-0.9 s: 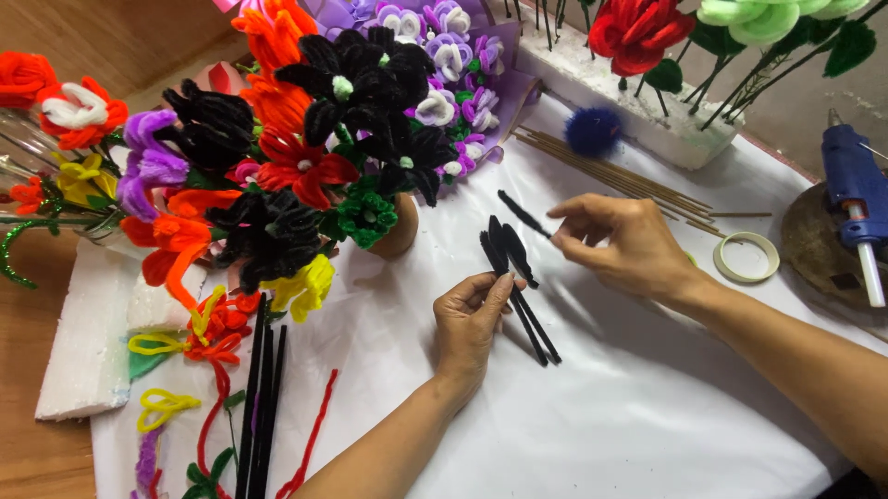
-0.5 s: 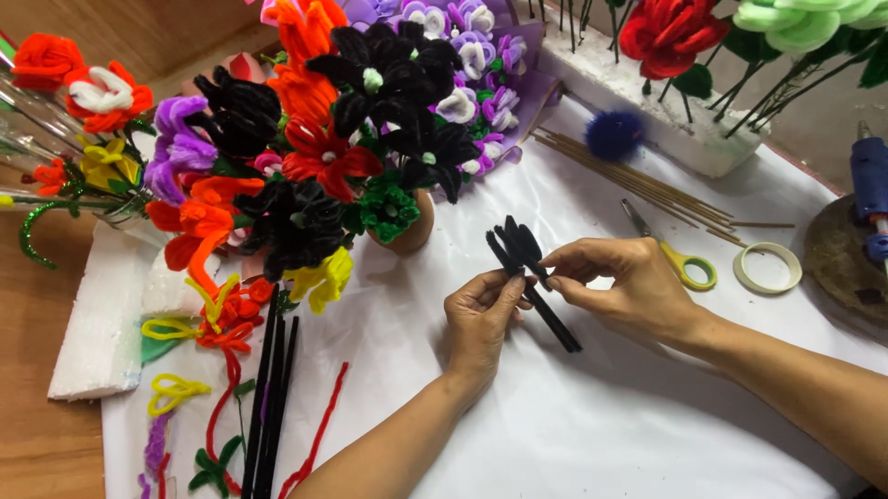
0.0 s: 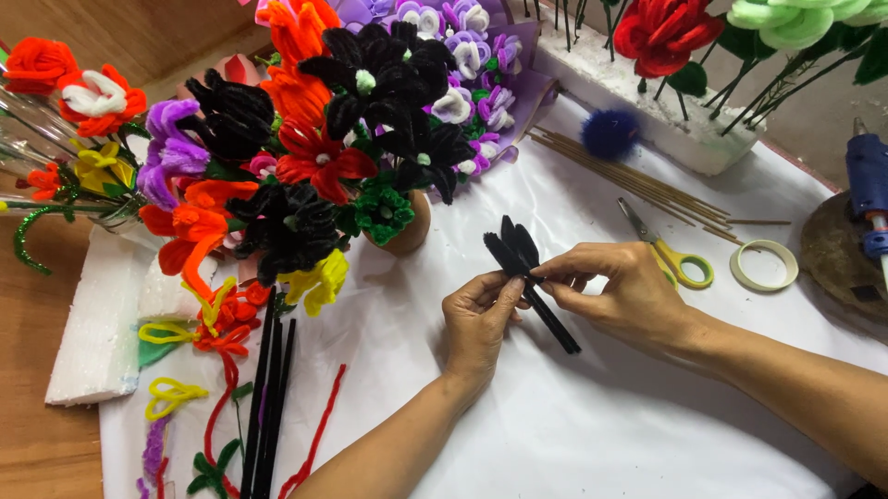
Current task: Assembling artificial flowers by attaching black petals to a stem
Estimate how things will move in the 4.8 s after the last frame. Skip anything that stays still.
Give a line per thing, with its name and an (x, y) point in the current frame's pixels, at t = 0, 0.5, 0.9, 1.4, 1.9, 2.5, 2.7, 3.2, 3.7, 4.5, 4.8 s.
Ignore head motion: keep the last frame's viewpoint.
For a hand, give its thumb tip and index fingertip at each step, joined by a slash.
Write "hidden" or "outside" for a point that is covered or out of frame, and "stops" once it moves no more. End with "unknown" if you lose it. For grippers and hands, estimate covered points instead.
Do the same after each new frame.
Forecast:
black pipe-cleaner petal: (527, 252) (528, 253) (529, 256) (545, 209) stops
bunch of black pipe-cleaner strips: (531, 294) (535, 295) (535, 297) (536, 320) (537, 327) (536, 309) (542, 313) (525, 315) (540, 322) (544, 310) (546, 313)
left hand: (523, 278)/(520, 273) (534, 285)/(526, 274) (535, 287)/(524, 273) (536, 314)/(518, 270) (543, 321)/(547, 318) (524, 309)/(525, 326) (525, 316)/(538, 325) (536, 304)/(533, 299) (541, 319)/(543, 321) (551, 304)/(549, 297) (555, 301)/(552, 297)
right hand: (546, 284)/(534, 272) (542, 287)/(532, 274) (553, 280)/(539, 260) (546, 296)/(534, 308) (561, 311)/(549, 311) (540, 306)/(548, 308) (544, 310)/(552, 323) (557, 294)/(543, 296) (547, 298)/(549, 300) (550, 286)/(545, 275) (552, 282)/(551, 282)

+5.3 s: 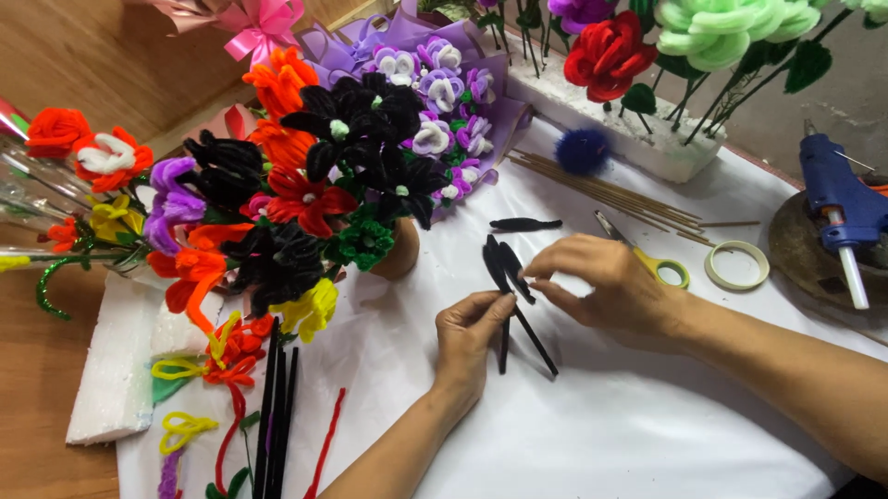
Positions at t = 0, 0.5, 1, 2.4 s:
bunch of black pipe-cleaner strips: (509, 305) (528, 321) (535, 328) (522, 310)
left hand: (513, 297)/(511, 296) (532, 309)/(533, 311) (542, 324)/(540, 321) (529, 318)/(527, 320)
right hand: (532, 280)/(519, 277) (530, 308)/(512, 273) (519, 299)/(534, 296) (525, 302)/(528, 302)

